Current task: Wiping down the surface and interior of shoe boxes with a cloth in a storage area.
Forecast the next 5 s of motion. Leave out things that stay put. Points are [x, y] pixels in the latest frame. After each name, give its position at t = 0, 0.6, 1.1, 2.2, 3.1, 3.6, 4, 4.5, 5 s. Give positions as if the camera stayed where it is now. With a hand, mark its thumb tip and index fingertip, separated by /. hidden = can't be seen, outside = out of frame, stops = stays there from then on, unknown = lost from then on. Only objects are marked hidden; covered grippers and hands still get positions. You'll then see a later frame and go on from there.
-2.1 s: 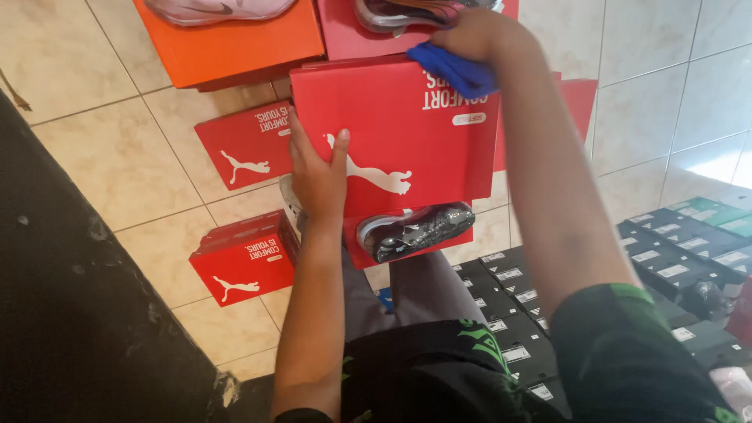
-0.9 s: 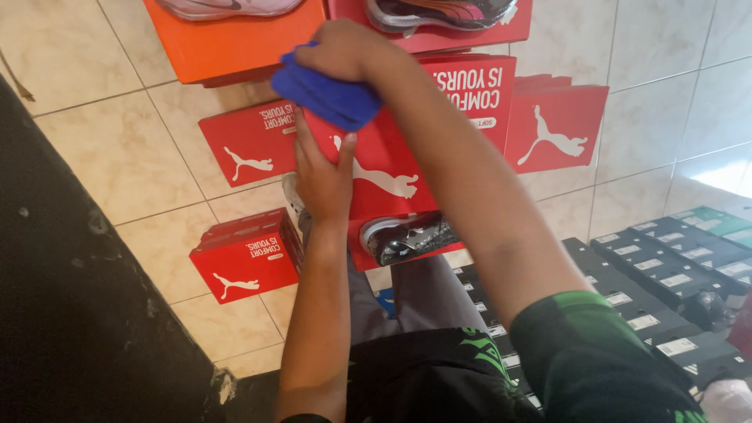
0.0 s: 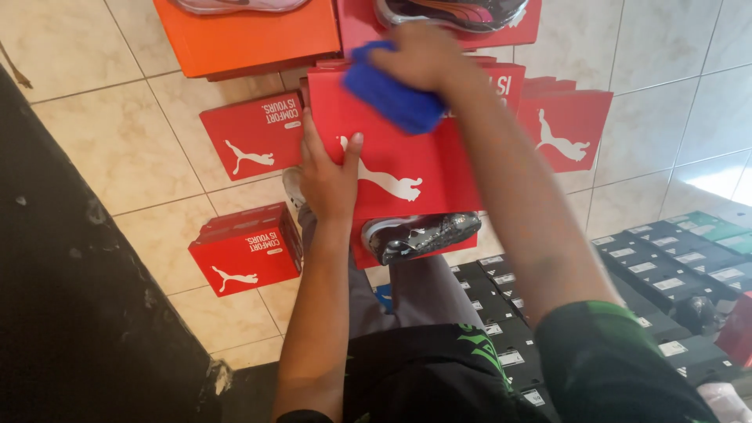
blue cleaning cloth: [391, 92] [316, 92] [472, 75] [324, 96] [379, 87] [318, 93] [467, 72] [298, 82] [419, 101]
red Puma shoe box with hinged lid: [411, 141] [408, 138] [398, 136] [406, 140] [400, 141] stops
left hand: [355, 134]/[303, 113] [352, 133]/[299, 109] [345, 130]/[300, 108] [347, 137]/[296, 114] [345, 136]/[295, 116] [346, 136]/[295, 115] [337, 133]/[291, 115] [334, 156]/[296, 128] [283, 147]/[272, 117]
right hand: [369, 53]/[386, 55] [284, 50]/[315, 58] [443, 40]/[457, 46] [301, 54]/[319, 60] [351, 49]/[381, 63] [291, 53]/[319, 62] [443, 43]/[455, 56] [286, 98]/[288, 64] [398, 115]/[415, 62]

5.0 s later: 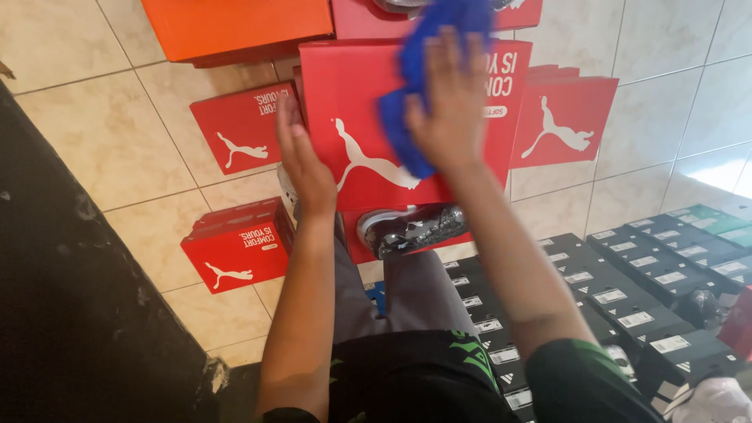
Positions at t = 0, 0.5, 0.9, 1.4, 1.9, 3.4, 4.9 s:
blue cleaning cloth: [432, 82] [479, 121] [375, 128] [502, 110] [504, 145] [325, 87] [311, 86]
red Puma shoe box with hinged lid: [411, 125] [421, 128] [422, 130] [417, 130] [419, 134] [434, 129] [428, 128]
left hand: [291, 128]/[280, 98] [298, 158]/[281, 111] [323, 132]/[312, 105] [360, 115]/[302, 91] [364, 123]/[312, 101] [319, 93]/[311, 58] [317, 107]/[308, 65]
right hand: [410, 97]/[430, 40] [463, 145]/[471, 99] [362, 164]/[354, 116] [514, 87]/[533, 46] [518, 121]/[509, 106] [419, 99]/[460, 44] [412, 100]/[452, 43]

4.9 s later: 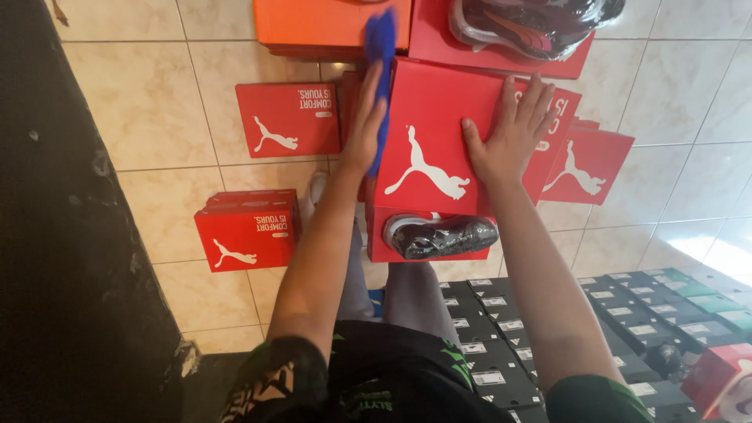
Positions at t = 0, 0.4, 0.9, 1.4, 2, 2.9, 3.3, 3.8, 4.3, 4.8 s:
blue cleaning cloth: [380, 82] [372, 123] [373, 156] [386, 80] [384, 75] [436, 207] [363, 201] [406, 206] [453, 208] [411, 206]
red Puma shoe box with hinged lid: [472, 143] [474, 139] [479, 139] [476, 141] [465, 146] [447, 137] stops
left hand: [382, 101]/[380, 64] [380, 142]/[378, 112] [384, 188]/[380, 155] [399, 109]/[397, 73] [391, 67]/[387, 37] [435, 212]/[407, 209] [345, 213]/[341, 175] [385, 220]/[377, 202] [439, 213]/[453, 184] [379, 213]/[375, 179]
right hand: [464, 115]/[510, 74] [462, 118]/[512, 75] [467, 121]/[518, 78] [472, 116]/[515, 77] [459, 117]/[507, 76] [445, 109]/[489, 66] [447, 110]/[489, 68] [442, 114]/[482, 73] [443, 113]/[483, 73] [445, 111]/[488, 69]

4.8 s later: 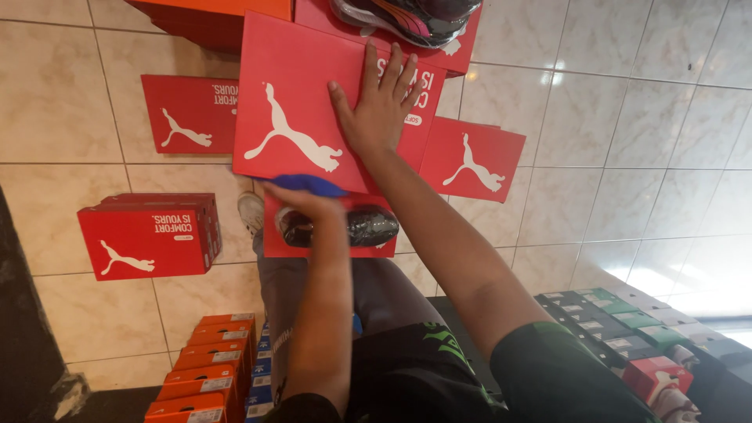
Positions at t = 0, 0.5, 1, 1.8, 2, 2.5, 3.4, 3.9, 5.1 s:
blue cleaning cloth: [305, 184] [291, 184] [375, 196] [380, 201] [305, 191] [356, 192] [293, 63] [266, 45] [262, 54]
red Puma shoe box with hinged lid: [336, 108] [333, 105] [332, 102] [334, 109] [336, 109] [343, 104] [342, 106] [354, 102] [350, 109]
left hand: [263, 185]/[267, 155] [246, 178]/[258, 149] [330, 196]/[347, 176] [322, 200]/[338, 180] [272, 190]/[291, 169] [313, 184]/[336, 161] [324, 118]/[322, 76] [305, 93]/[294, 48] [262, 34]/[241, 8]
right hand: [332, 81]/[373, 42] [332, 80]/[371, 43] [335, 78]/[373, 42] [333, 82]/[371, 44] [334, 81]/[371, 42] [341, 76]/[379, 39] [376, 77]/[401, 45] [416, 86]/[431, 57] [418, 146]/[431, 127]

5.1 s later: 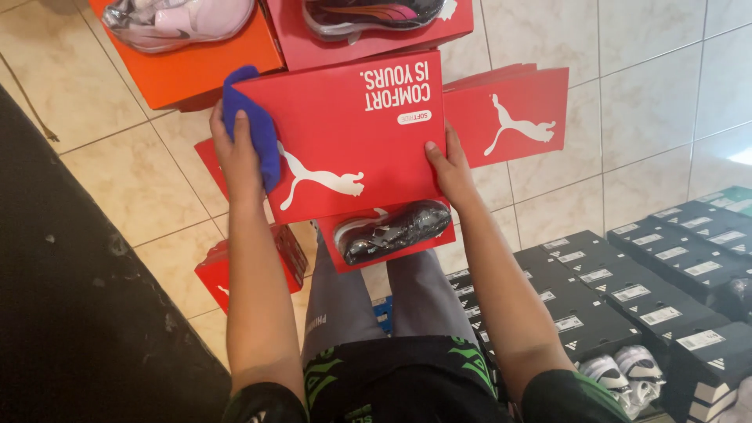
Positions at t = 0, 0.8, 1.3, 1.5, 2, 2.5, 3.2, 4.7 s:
blue cleaning cloth: [253, 127] [213, 182] [276, 249] [299, 253] [364, 243] [367, 229] [393, 208] [318, 238]
red Puma shoe box with hinged lid: [347, 136] [346, 135] [346, 179] [345, 185] [340, 221] [353, 187] [352, 174] [344, 163]
left hand: [244, 113]/[222, 98] [195, 196]/[177, 158] [267, 242]/[255, 204] [284, 242]/[279, 207] [354, 230]/[352, 186] [286, 251]/[272, 227] [275, 239]/[265, 214] [269, 227]/[263, 206]
right hand: [423, 145]/[434, 117] [434, 182]/[454, 143] [437, 211]/[442, 185] [448, 206]/[436, 191] [343, 256]/[352, 179] [371, 270]/[355, 214] [378, 229]/[370, 197] [329, 264]/[305, 242]

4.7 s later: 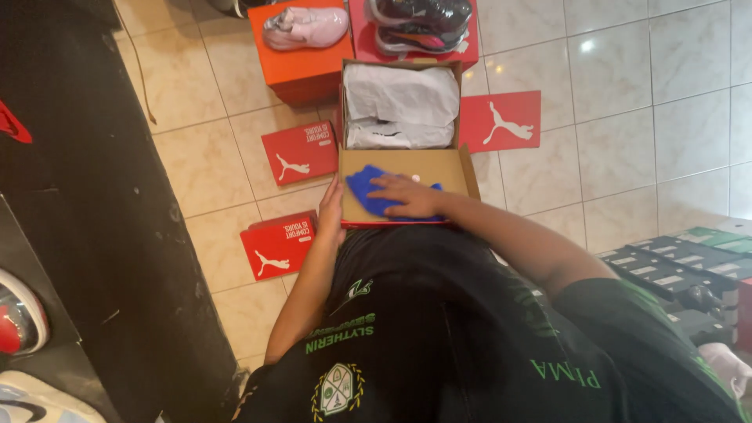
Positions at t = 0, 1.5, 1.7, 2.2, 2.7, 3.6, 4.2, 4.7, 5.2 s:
blue cleaning cloth: [378, 192] [436, 174] [384, 179] [442, 176] [407, 179] [440, 174] [447, 171] [402, 185] [368, 191]
right hand: [384, 212]/[367, 196] [420, 171]/[429, 153] [365, 183]/[368, 163] [426, 175]/[435, 156] [391, 183]/[393, 160] [420, 175]/[431, 153] [429, 172]/[439, 150] [389, 197]/[380, 170] [358, 214]/[346, 185]

